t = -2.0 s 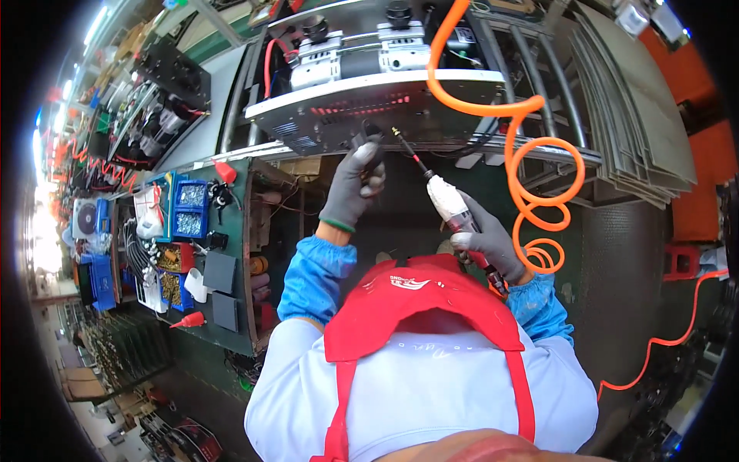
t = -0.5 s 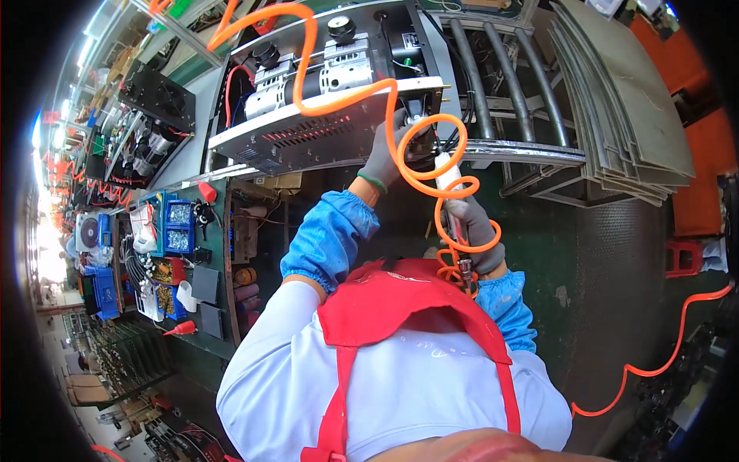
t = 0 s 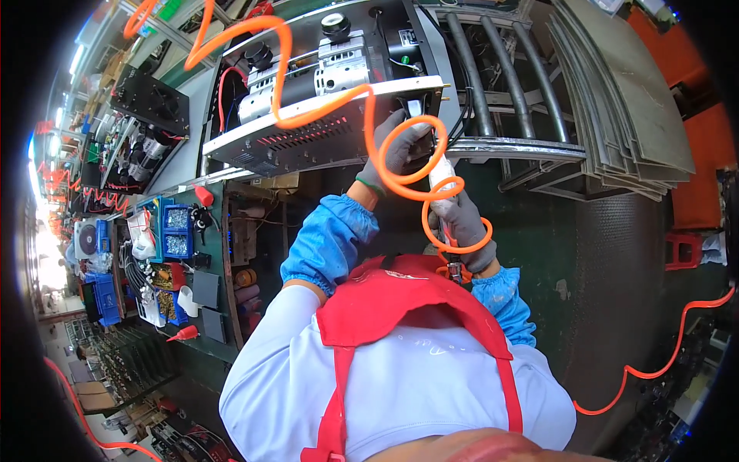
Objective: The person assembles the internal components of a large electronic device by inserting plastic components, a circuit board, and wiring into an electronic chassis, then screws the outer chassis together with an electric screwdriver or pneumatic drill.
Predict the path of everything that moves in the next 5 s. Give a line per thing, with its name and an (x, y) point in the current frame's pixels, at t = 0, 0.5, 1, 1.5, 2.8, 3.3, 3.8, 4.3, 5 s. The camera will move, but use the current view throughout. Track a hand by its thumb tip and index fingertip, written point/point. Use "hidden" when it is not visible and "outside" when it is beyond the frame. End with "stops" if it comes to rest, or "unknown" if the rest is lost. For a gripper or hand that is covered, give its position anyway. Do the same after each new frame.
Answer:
white pneumatic screwdriver: (443, 191) (454, 210) (430, 232) (429, 230) (412, 191) (414, 181) (422, 222) (358, 244) (309, 251)
orange coiled air hose: (410, 150) (418, 178) (392, 195) (412, 174) (381, 160) (379, 146) (404, 166) (391, 130) (319, 122)
left hand: (422, 125)/(422, 125) (387, 136)/(393, 130) (361, 147)/(379, 147) (368, 144)/(383, 145) (420, 198)/(424, 186) (418, 182)/(421, 183) (369, 195)/(375, 188) (283, 194)/(297, 198) (245, 222)/(261, 221)
right hand: (437, 202)/(440, 175) (444, 233)/(450, 198) (426, 266)/(426, 222) (439, 251)/(426, 225) (397, 209)/(413, 178) (398, 203)/(411, 169) (423, 228)/(419, 221) (365, 278)/(355, 231) (321, 262)/(314, 249)

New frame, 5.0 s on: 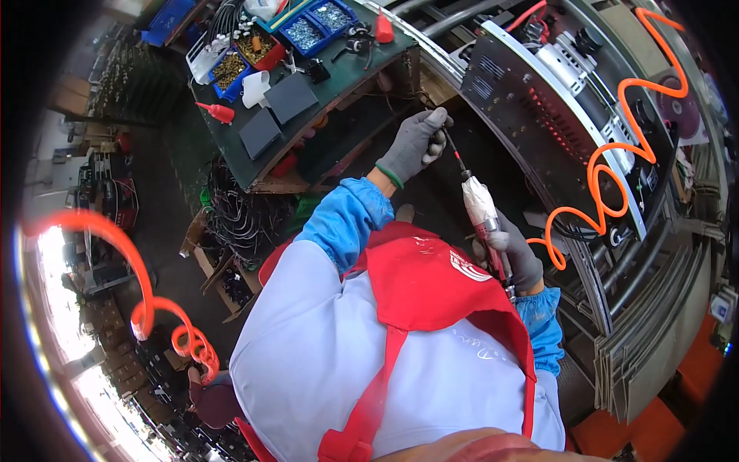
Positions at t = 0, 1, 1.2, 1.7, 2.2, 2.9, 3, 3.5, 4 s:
white pneumatic screwdriver: (480, 210) (431, 171) (433, 166) (429, 165) (446, 172) (462, 206) (475, 225) (510, 288) (525, 259)
orange coiled air hose: (612, 179) (586, 138) (583, 139) (579, 133) (592, 167) (594, 217) (591, 237) (560, 280) (519, 238)
black caster wheel: (315, 72) (315, 72) (315, 72) (315, 72) (332, 79) (394, 106) (434, 135) (527, 220) (565, 225)
left hand: (439, 110)/(448, 125) (394, 93)/(407, 105) (385, 88)/(402, 99) (378, 85)/(386, 93) (335, 95)/(330, 91) (391, 89)/(405, 99) (435, 129)/(445, 136) (521, 233)/(517, 231) (554, 236)/(552, 232)
right hand: (496, 241)/(472, 206) (437, 192)/(432, 165) (453, 181)/(429, 170) (423, 190)/(427, 157) (439, 196)/(451, 165) (450, 228)/(466, 194) (464, 247)/(477, 212) (498, 306)/(508, 280) (503, 264)/(529, 256)

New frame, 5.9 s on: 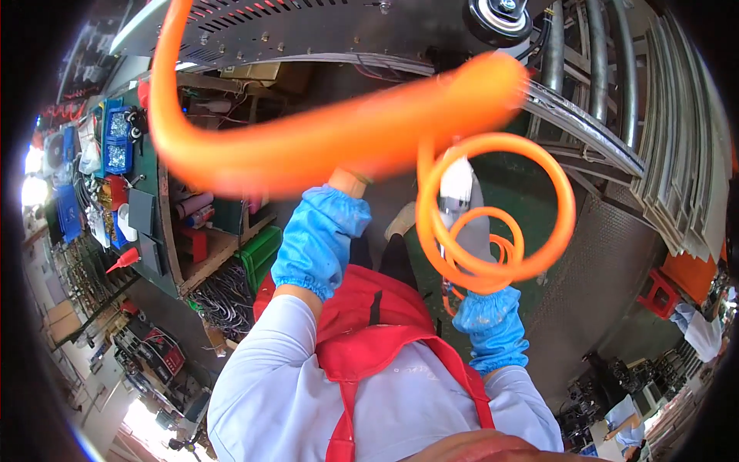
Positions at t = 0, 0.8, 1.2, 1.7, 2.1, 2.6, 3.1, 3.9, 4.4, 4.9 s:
white pneumatic screwdriver: (456, 191) (421, 214) (425, 208) (428, 159) (425, 160) (433, 144) (425, 166) (266, 242) (200, 226) (174, 219)
orange coiled air hose: (485, 196) (534, 172) (521, 163) (428, 157) (410, 187) (407, 208) (446, 180) (391, 67) (191, 57) (130, 81)
black caster wheel: (450, 60) (454, 75) stops
left hand: (416, 103)/(421, 92) (366, 105)/(375, 108) (374, 106)/(380, 106) (424, 146)/(428, 160) (411, 148)/(416, 161) (422, 144)/(428, 147) (406, 157)/(411, 161) (209, 161)/(219, 152) (157, 172)/(169, 162) (149, 194)/(162, 180)
right hand: (436, 230)/(442, 209) (413, 257)/(419, 190) (444, 240)/(419, 212) (411, 184)/(436, 144) (396, 179)/(431, 145) (405, 167)/(435, 135) (412, 195)/(420, 166) (263, 288)/(271, 216) (194, 265)/(210, 202) (162, 240)/(190, 213)

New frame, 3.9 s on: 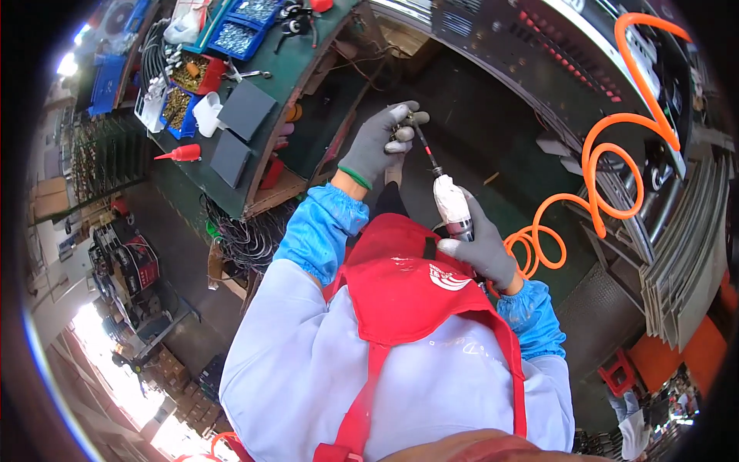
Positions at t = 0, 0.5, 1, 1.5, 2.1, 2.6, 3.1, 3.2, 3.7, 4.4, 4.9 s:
white pneumatic screwdriver: (453, 208) (396, 165) (376, 145) (390, 131) (408, 142) (438, 145) (442, 91) (441, 89) (434, 82) (439, 82) (413, 127)
orange coiled air hose: (612, 167) (578, 97) (546, 57) (576, 92) (582, 139) (558, 138) (544, 101) (540, 102) (539, 103) (532, 87) (542, 119)
black swivel caster wheel: (296, 25) (296, 25) (296, 25) (299, 26) (317, 57) (405, 37) outside stops
left hand: (402, 109)/(411, 107) (334, 84)/(350, 83) (294, 99)/(309, 93) (291, 15)/(300, 33) (314, 52)/(318, 58) (401, 47)/(392, 63) outside/(446, 6) outside/(448, 5) outside/(442, 7) outside/(445, 4) outside/(415, 8)
right hand: (442, 245)/(456, 188) (390, 201)/(398, 147) (386, 163)/(376, 147) (389, 156)/(392, 131) (400, 176)/(407, 133) (420, 180)/(433, 131) (417, 103)/(454, 80) (414, 99)/(454, 77) (409, 95)/(438, 76) (408, 91)/(453, 77) (381, 162)/(422, 112)

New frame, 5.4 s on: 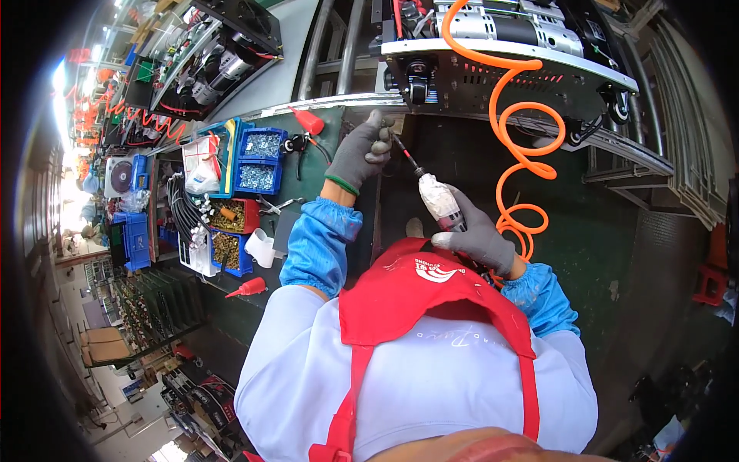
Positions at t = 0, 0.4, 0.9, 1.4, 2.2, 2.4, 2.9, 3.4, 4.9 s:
white pneumatic screwdriver: (441, 204) (442, 199) (447, 189) (426, 153) (419, 152) (414, 151) (415, 148) (406, 184) (404, 190)
orange coiled air hose: (528, 129) (529, 128) (519, 114) (500, 106) (498, 110) (495, 107) stops
left hand: (376, 116)/(387, 121) (380, 115)/(393, 119) (376, 107)/(388, 110) (407, 117)/(426, 137) (413, 129)/(426, 150) (409, 125)/(422, 150) (376, 124)/(392, 117) (339, 118)/(354, 119) (313, 146)/(330, 147)
right hand: (439, 238)/(444, 184) (438, 234)/(442, 183) (473, 214)/(438, 189) (410, 175)/(427, 131) (402, 174)/(419, 133) (393, 168)/(409, 135) (395, 172)/(417, 131) (399, 220)/(407, 163) (416, 209)/(400, 183)

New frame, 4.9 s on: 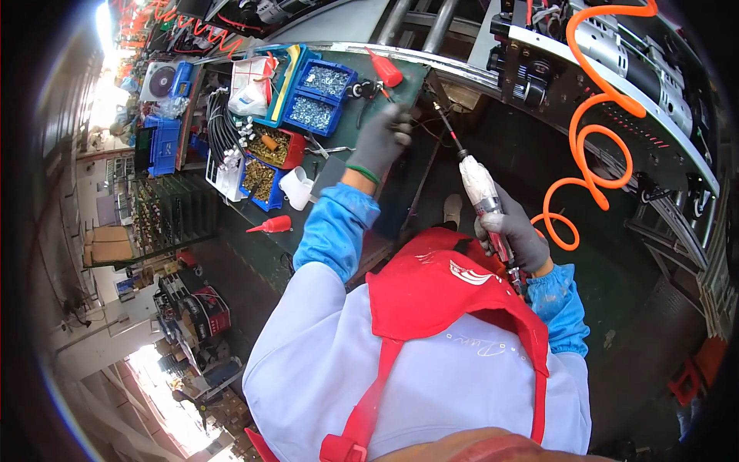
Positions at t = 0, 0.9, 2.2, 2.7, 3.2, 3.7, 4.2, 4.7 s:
white pneumatic screwdriver: (482, 192) (503, 213) (519, 202) (514, 178) (515, 175) (512, 175) (501, 204) (493, 208)
orange coiled air hose: (600, 150) (601, 217) (591, 223) (579, 205) (579, 211) (572, 209) (592, 226) (586, 215)
black swivel caster wheel: (364, 89) (386, 111) (506, 139) (512, 128) (518, 118) stops
left hand: (388, 101)/(406, 108) (377, 95)/(394, 101) (510, 133)/(502, 146) (515, 113)/(513, 114) (522, 115)/(519, 118) (522, 114)/(517, 116) (478, 121)/(486, 124) (478, 117)/(488, 128)
right hand: (491, 222)/(476, 179) (502, 243)/(502, 205) (511, 225)/(520, 194) (500, 188)/(530, 163) (499, 185)/(518, 168) (495, 185)/(517, 168) (488, 222)/(504, 189) (482, 233)/(497, 193)

